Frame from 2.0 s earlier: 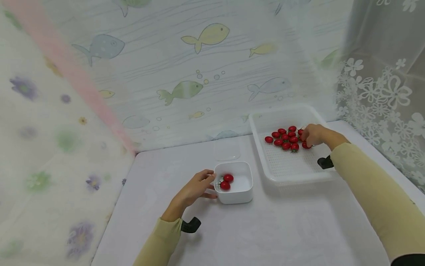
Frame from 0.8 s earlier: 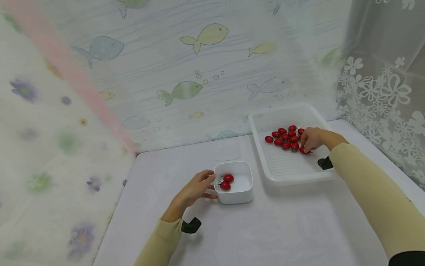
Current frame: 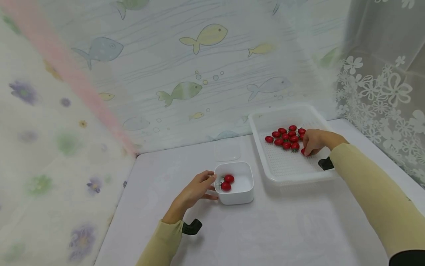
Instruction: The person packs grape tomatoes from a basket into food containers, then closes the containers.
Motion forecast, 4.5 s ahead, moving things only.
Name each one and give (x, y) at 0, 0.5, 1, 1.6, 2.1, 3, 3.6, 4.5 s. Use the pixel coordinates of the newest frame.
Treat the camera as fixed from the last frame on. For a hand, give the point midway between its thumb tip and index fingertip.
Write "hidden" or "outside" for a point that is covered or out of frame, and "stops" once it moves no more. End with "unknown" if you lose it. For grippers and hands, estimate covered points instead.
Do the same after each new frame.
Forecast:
red grape tomato: (304, 151) (302, 150) (302, 147) (301, 144) (303, 142) (306, 140) (302, 143) (282, 152)
right hand: (303, 153) (302, 151) (300, 148) (298, 143) (301, 142) (304, 139) (300, 142) (282, 151)

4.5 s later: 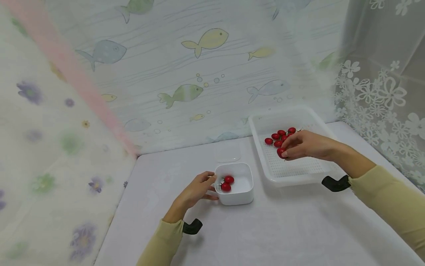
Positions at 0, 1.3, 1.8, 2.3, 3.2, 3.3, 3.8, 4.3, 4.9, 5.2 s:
red grape tomato: (282, 153) (248, 169) (236, 176) (234, 179) (226, 190) (225, 190) (225, 191) hidden hidden hidden
right hand: (281, 152) (246, 172) (233, 179) (230, 183) (223, 190) (223, 191) (223, 191) (223, 191) (227, 187) (235, 184)

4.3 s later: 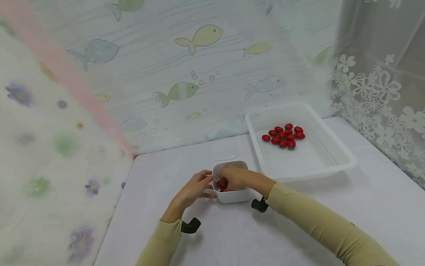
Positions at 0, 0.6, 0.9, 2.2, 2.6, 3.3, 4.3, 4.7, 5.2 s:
right hand: (221, 190) (224, 185) (232, 182) (271, 147) (280, 140) (285, 135) (292, 137) (290, 141) (289, 145)

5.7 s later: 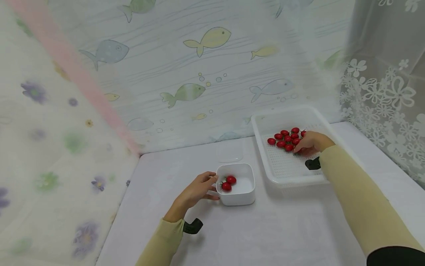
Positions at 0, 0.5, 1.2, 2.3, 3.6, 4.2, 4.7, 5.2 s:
red grape tomato: (297, 151) (297, 151) (295, 150) (295, 143) (290, 138) (275, 142) (264, 152) (253, 161)
right hand: (294, 150) (293, 151) (291, 150) (292, 142) (286, 139) (272, 143) (261, 153) (250, 164)

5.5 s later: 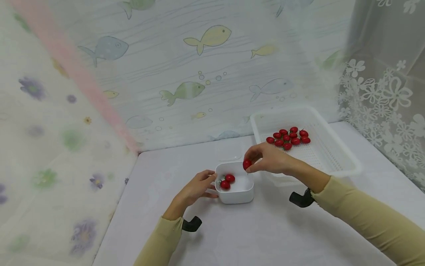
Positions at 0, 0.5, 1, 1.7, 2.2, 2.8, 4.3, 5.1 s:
red grape tomato: (247, 165) (240, 173) (234, 181) (231, 186) (231, 187) (235, 188) stops
right hand: (244, 167) (236, 176) (230, 184) (228, 189) (228, 188) (230, 185) (277, 143) (284, 137)

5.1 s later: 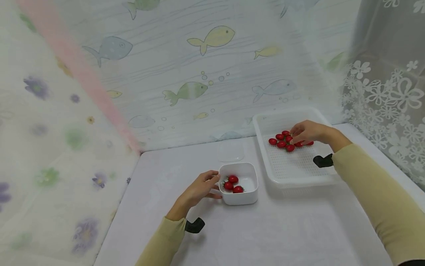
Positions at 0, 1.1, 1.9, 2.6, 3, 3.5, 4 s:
red grape tomato: (290, 148) (289, 149) (289, 151) (285, 146) (283, 144) (276, 147) (265, 156)
right hand: (288, 138) (287, 148) (286, 152) (284, 146) (283, 145) (275, 150) (263, 160)

